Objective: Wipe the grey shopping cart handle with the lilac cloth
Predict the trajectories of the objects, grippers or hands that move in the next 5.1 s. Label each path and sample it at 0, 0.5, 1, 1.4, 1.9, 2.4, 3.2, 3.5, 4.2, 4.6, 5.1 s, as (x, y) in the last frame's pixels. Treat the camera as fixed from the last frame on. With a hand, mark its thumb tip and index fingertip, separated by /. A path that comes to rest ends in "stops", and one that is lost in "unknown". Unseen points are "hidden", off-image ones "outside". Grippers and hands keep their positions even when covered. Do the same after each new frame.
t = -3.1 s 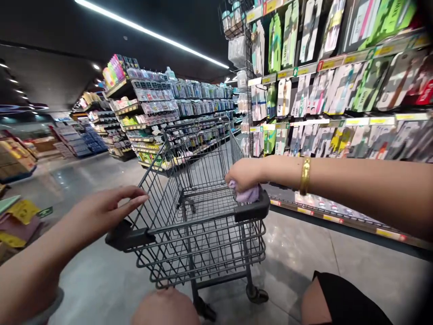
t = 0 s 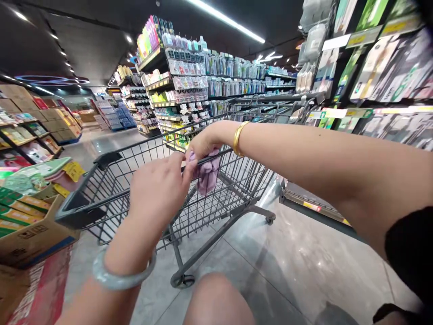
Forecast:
grey wire shopping cart: (193, 190) (198, 193) (210, 196) (237, 210) (260, 206) (304, 211) (421, 227) outside outside outside outside
lilac cloth: (206, 170) (227, 166) (243, 163) (263, 160) (311, 190) (371, 204) outside outside hidden outside outside
left hand: (193, 166)/(179, 169) (193, 176)/(168, 188) (194, 179)/(172, 191) (253, 163)/(236, 179) (257, 159)/(244, 177) (302, 166)/(281, 188) (426, 177)/(379, 199) outside/(396, 214) outside outside outside/(394, 206)
right hand: (196, 170)/(194, 168) (227, 164)/(224, 163) unknown

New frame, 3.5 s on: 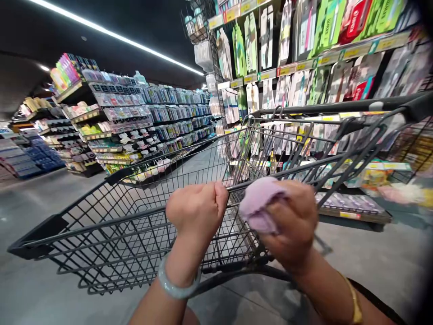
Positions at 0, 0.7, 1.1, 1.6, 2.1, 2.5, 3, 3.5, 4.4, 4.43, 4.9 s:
grey wire shopping cart: (230, 208) (247, 213) (263, 202) (286, 192) (281, 194) (291, 199) (282, 196) (288, 188) (301, 185) (301, 185) (296, 189)
lilac cloth: (260, 204) (266, 251) (283, 232) (252, 226) (301, 203) (349, 195) (320, 198) (276, 203) (269, 202) (265, 195) (266, 198)
left hand: (217, 185)/(212, 205) (243, 199)/(237, 221) (271, 188)/(260, 201) (244, 184)/(228, 198) (276, 182)/(254, 191) (255, 180)/(239, 187) (270, 181)/(242, 193) (242, 176)/(227, 191) (270, 207)/(280, 197) (264, 201)/(273, 191) (279, 211)/(289, 212)
right hand: (251, 216)/(249, 212) (279, 255)/(273, 258) (283, 238)/(282, 241) (261, 229)/(262, 232) (290, 211)/(294, 212) (317, 197)/(330, 193) (303, 200)/(312, 198) (276, 207)/(278, 207) (290, 218)/(274, 179) (293, 216)/(281, 178) (284, 187)/(284, 174)

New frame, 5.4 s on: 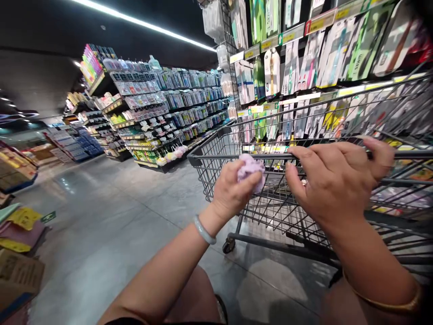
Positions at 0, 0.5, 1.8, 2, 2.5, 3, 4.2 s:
grey wire shopping cart: (298, 176) (294, 174) (276, 174) (274, 174) (274, 174) (273, 174) (302, 176)
lilac cloth: (251, 172) (209, 164) (233, 185) (218, 180) (215, 180) (229, 182) (283, 201)
left hand: (247, 178)/(252, 172) (213, 169)/(208, 160) (233, 192)/(236, 184) (224, 185)/(218, 171) (218, 182)/(218, 174) (230, 183)/(229, 177) (281, 201)/(288, 199)

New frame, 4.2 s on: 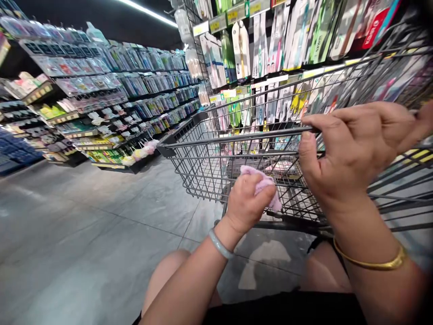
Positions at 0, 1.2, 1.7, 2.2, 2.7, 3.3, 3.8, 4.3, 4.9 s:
grey wire shopping cart: (281, 158) (335, 128) (306, 147) (303, 147) (287, 152) (282, 150) (286, 142) (278, 149) (279, 151)
lilac cloth: (262, 186) (309, 157) (259, 173) (271, 173) (276, 185) (288, 189) (318, 176) (390, 144) outside
left hand: (261, 186)/(268, 183) (264, 163)/(288, 140) (246, 157)/(250, 146) (250, 154)/(256, 149) (242, 162)/(244, 156) (235, 158)/(232, 156) (260, 175)/(269, 161) (265, 182)/(266, 176) (271, 185)/(261, 182)
right hand: (304, 136)/(306, 121) (299, 166)/(296, 147) (252, 186)/(248, 187) (263, 187)/(259, 188) (274, 199)/(267, 200) (290, 197)/(280, 194) (316, 188)/(303, 181) (366, 169)/(366, 159) (423, 169)/(428, 158)

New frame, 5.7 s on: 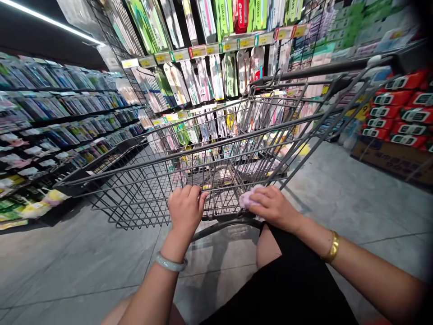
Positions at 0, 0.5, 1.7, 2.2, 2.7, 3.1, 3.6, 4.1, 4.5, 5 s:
grey wire shopping cart: (210, 162) (214, 160) (204, 166) (200, 167) (208, 165) (197, 169) (192, 173) (192, 171) (192, 170) (205, 166)
lilac cloth: (252, 200) (239, 194) (180, 189) (166, 200) (155, 203) (149, 194) (153, 209) (161, 209) (173, 187) (198, 190)
left hand: (207, 192)/(198, 194) (207, 191)/(198, 193) (145, 199)/(146, 196) (140, 202)/(142, 195) (131, 208)/(141, 196) (121, 210)/(122, 192) (122, 216)/(135, 199) (123, 215)/(129, 197) (159, 209)/(163, 193) (180, 203)/(184, 189)
right hand: (254, 202)/(249, 202) (235, 204)/(234, 203) (177, 203)/(175, 203) (154, 219)/(156, 220) (140, 219)/(144, 219) (137, 216)/(139, 214) (140, 227)/(143, 227) (155, 225)/(158, 223) (170, 205)/(168, 205) (196, 203)/(195, 202)

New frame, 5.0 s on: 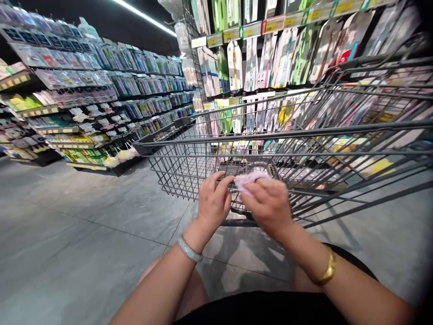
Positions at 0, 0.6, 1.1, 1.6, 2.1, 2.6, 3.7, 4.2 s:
grey wire shopping cart: (260, 158) (262, 155) (260, 153) (261, 156) (255, 167) (254, 168) (244, 175) (231, 172)
lilac cloth: (249, 182) (259, 182) (257, 183) (279, 173) (306, 178) (309, 188) (289, 186) (317, 172)
left hand: (225, 190)/(232, 177) (228, 188)/(234, 174) (228, 188)/(231, 173) (224, 187)/(226, 181) (194, 194)/(198, 193) (218, 198)/(220, 181) (223, 213)/(214, 216) (202, 206)/(195, 209)
right hand: (245, 195)/(244, 195) (254, 193)/(252, 193) (254, 194)/(251, 194) (265, 187)/(260, 187) (294, 204)/(287, 201) (278, 213)/(267, 208) (283, 210)/(268, 204) (277, 205)/(270, 204)

